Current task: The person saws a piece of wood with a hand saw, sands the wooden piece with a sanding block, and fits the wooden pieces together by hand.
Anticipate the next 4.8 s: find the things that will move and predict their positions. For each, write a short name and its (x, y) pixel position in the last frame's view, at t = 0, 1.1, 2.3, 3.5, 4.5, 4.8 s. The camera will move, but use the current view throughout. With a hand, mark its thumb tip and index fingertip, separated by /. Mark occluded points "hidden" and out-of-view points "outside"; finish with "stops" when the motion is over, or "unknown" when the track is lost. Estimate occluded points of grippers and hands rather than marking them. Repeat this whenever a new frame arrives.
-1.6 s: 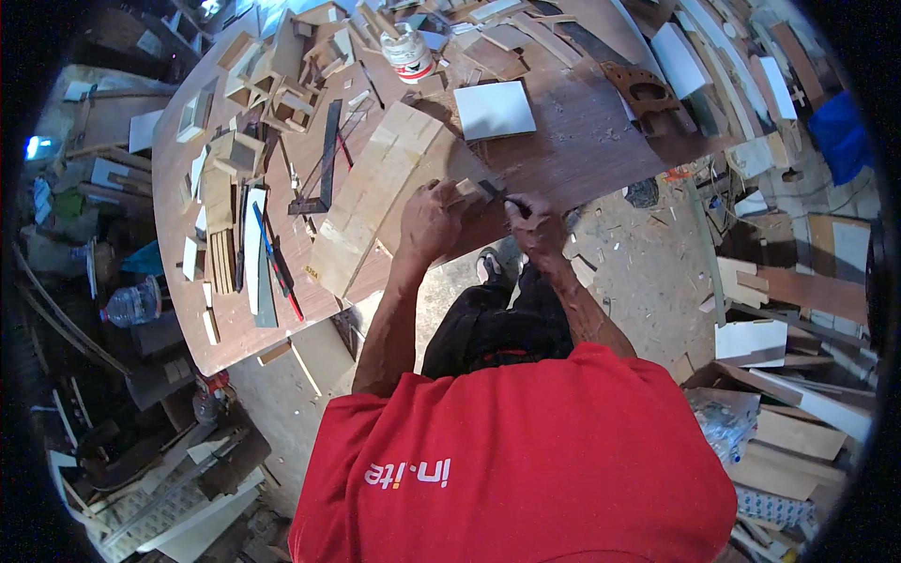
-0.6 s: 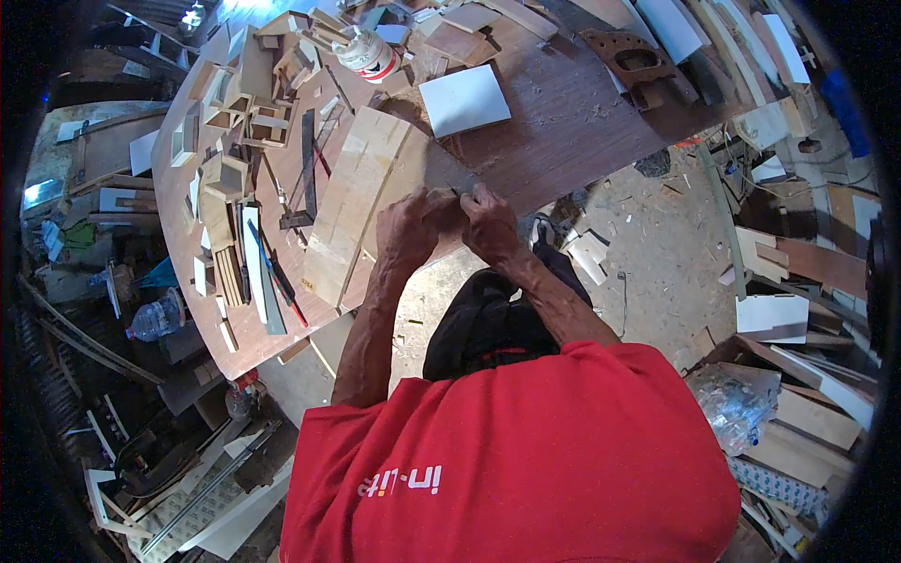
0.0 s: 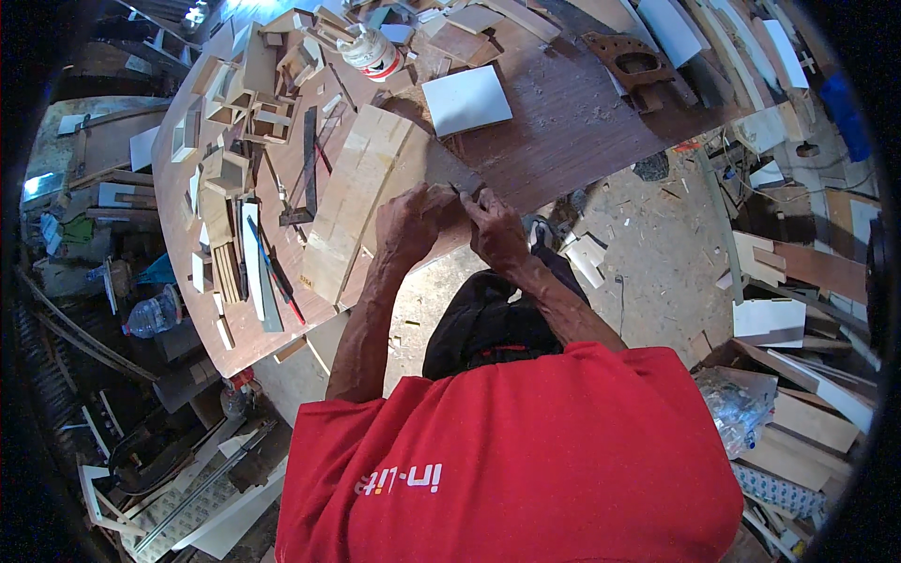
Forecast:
small wooden block with one white face: (443, 205) (417, 195) (420, 180) (408, 180) (425, 188) (425, 199)
flat dark metal blade: (462, 196) (487, 191) (491, 175) (475, 166) (487, 158) (479, 181)
left hand: (439, 207)/(431, 191) (419, 191)/(403, 168) (409, 180)/(398, 155) (402, 184)/(389, 163) (415, 192)/(397, 175) (422, 207)/(413, 190)
right hand: (474, 219)/(464, 194) (496, 210)/(490, 185) (498, 191)/(495, 183) (485, 185)/(482, 180) (492, 177)/(492, 177) (487, 195)/(487, 187)

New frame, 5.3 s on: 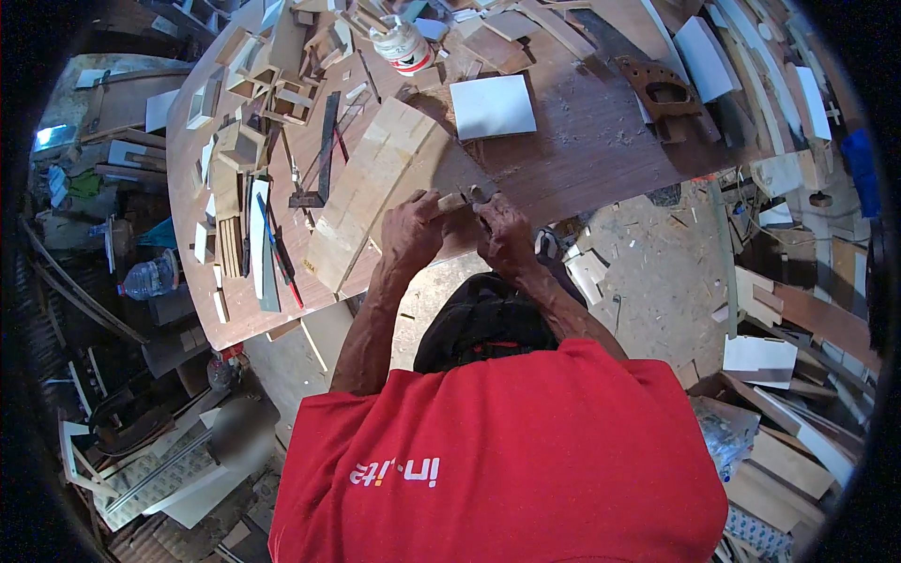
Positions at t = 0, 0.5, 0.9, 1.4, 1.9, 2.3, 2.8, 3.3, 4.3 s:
small wooden block with one white face: (453, 205) (452, 206) (455, 206) (449, 196) (465, 186) (422, 191) (426, 187) (416, 171) (446, 190)
flat dark metal blade: (476, 205) (477, 200) (481, 198) (491, 152) (491, 155) (491, 157) (549, 163) (549, 147) (555, 156)
left hand: (443, 217)/(441, 204) (444, 217)/(442, 205) (445, 217)/(442, 204) (440, 196)/(417, 165) (444, 207)/(422, 164) (416, 209)/(408, 190) (409, 188)/(404, 179) (400, 181)/(397, 170) (440, 220)/(443, 190)
right hand: (482, 223)/(478, 208) (482, 227)/(479, 217) (483, 224)/(480, 215) (499, 163)/(503, 165) (476, 201)/(474, 195) (503, 164)/(503, 166) (550, 169)/(551, 163) (566, 138)/(571, 126) (566, 170)/(568, 155)

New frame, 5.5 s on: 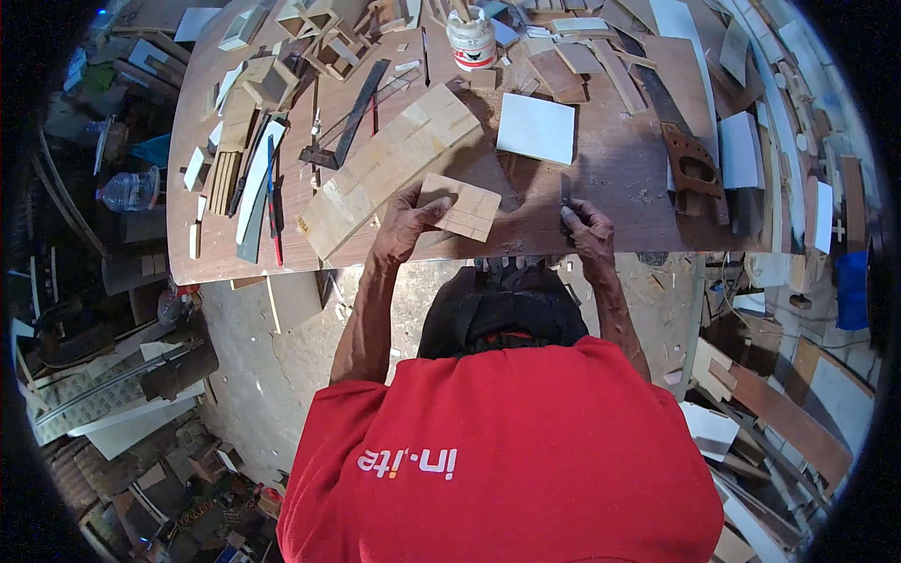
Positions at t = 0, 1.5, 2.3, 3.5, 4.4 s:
small wooden block with one white face: (460, 207) (485, 216) (484, 215) (485, 210) (488, 184)
flat dark metal blade: (566, 193) (498, 214) (496, 211) (502, 231) (554, 161)
left hand: (446, 198)/(448, 188) (467, 224)/(462, 216) (465, 226)/(464, 214) (473, 220)/(461, 205) (486, 179)/(477, 166)
right hand: (565, 211)/(561, 206) (492, 249)/(496, 225) (492, 250)/(496, 226) (510, 258)/(512, 240) (540, 171)/(542, 159)

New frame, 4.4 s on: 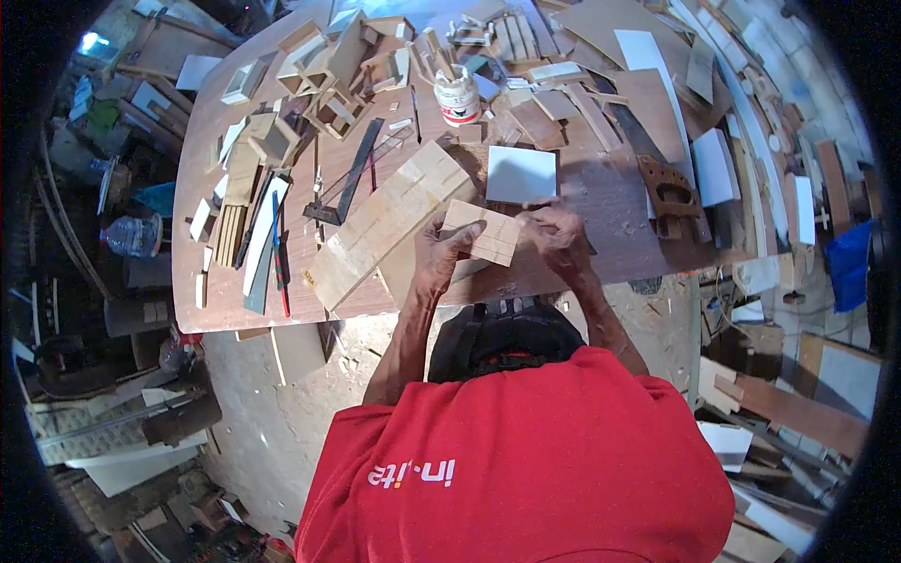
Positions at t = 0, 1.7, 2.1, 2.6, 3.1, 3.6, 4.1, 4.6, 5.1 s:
small wooden block with one white face: (481, 232) (477, 216) (455, 215) (457, 219) (439, 224) (433, 244) (418, 240) (426, 239) (404, 222)
white square wooden panel: (522, 175) (510, 194) (517, 217) (501, 239) (486, 242) (488, 254) (469, 233) (461, 208) (467, 207)
flat dark metal blade: (539, 205) hidden hidden hidden (580, 235) stops
left hand: (479, 228)/(471, 216) (474, 205)/(481, 201) (457, 207)/(460, 205) (462, 227)/(471, 214) (446, 234)/(458, 215) (450, 235)/(456, 200) (431, 231)/(421, 185) (420, 219)/(431, 205) (420, 224)/(388, 184)
right hand: (527, 216)/(528, 205) (512, 200)/(531, 190) (524, 208)/(527, 191) (503, 223)/(513, 211) (489, 231)/(495, 214) (489, 236)/(488, 219) (500, 219)/(504, 199) (494, 236)/(497, 204) (498, 252)/(500, 232)

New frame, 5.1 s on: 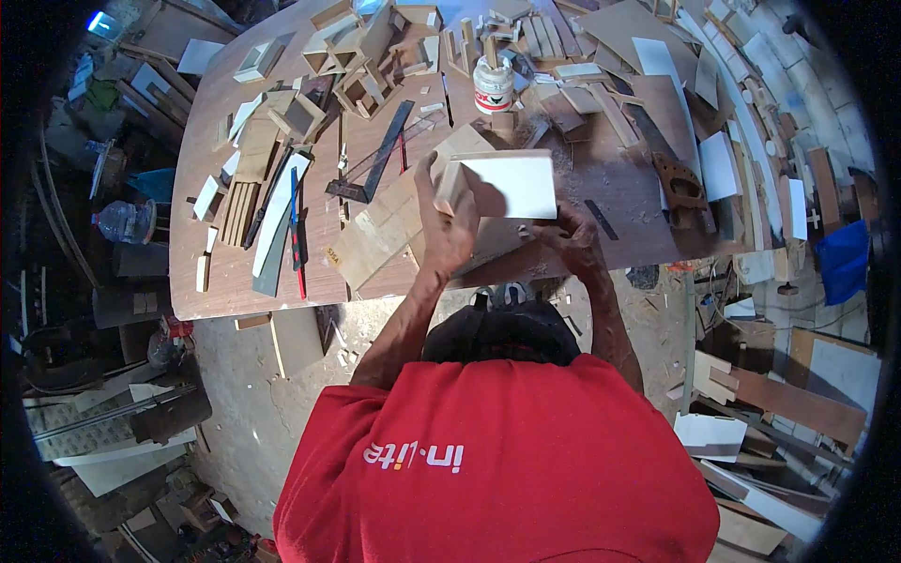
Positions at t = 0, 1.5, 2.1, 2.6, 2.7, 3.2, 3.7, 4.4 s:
small wooden block with one white face: (453, 194) (492, 189) (468, 158) (475, 177) (483, 179) (535, 181) (551, 176) (539, 177)
white square wooden panel: (508, 186) (576, 171) (591, 178) (597, 173) stops
long light wooden plank: (398, 211) (398, 211) (398, 211) (398, 211) (398, 211) (412, 196) (425, 193) (420, 209)
left hand: (466, 198)/(437, 157) (511, 194)/(487, 173) (483, 197)/(479, 142) (470, 206)/(451, 157) (475, 211)/(457, 160) (464, 195)/(442, 129) (458, 208)/(472, 159) (477, 199)/(468, 190)
right hand: (536, 230)/(536, 212) (598, 177)/(594, 174) (611, 181)/(617, 171) (513, 185)/(518, 153) (497, 197)/(495, 161) (532, 206)/(556, 177) (489, 174)/(495, 139) (552, 203)/(556, 175)

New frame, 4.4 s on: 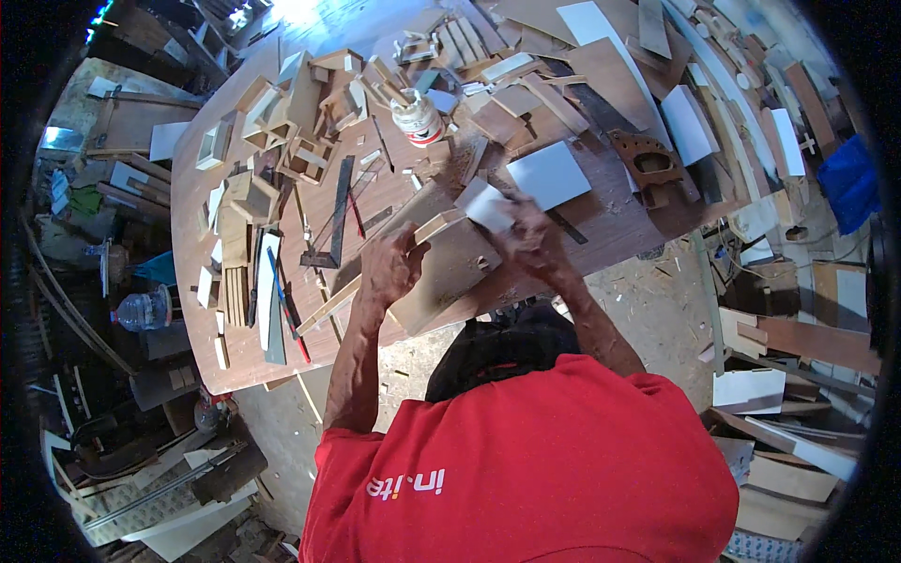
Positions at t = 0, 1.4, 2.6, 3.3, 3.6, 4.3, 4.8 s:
long light wooden plank: (380, 267) (393, 276) (389, 286) (403, 289) (420, 301) (406, 317) (392, 315)
long brownish sanding block: (655, 194) (656, 200) (618, 250) (518, 272) (527, 282) (481, 285) (461, 268)
left hand: (428, 247)/(417, 241) (450, 261)/(449, 248) (455, 267)/(457, 255) (472, 274)/(471, 257) (485, 281)/(481, 249) (432, 276)/(438, 250) (419, 267)/(423, 240)
right hand: (506, 228)/(505, 197) (646, 204)/(669, 193) (620, 259)/(639, 259) (523, 284)/(519, 277) (525, 292)/(522, 278) (487, 282)/(483, 249) (469, 274)/(472, 233)

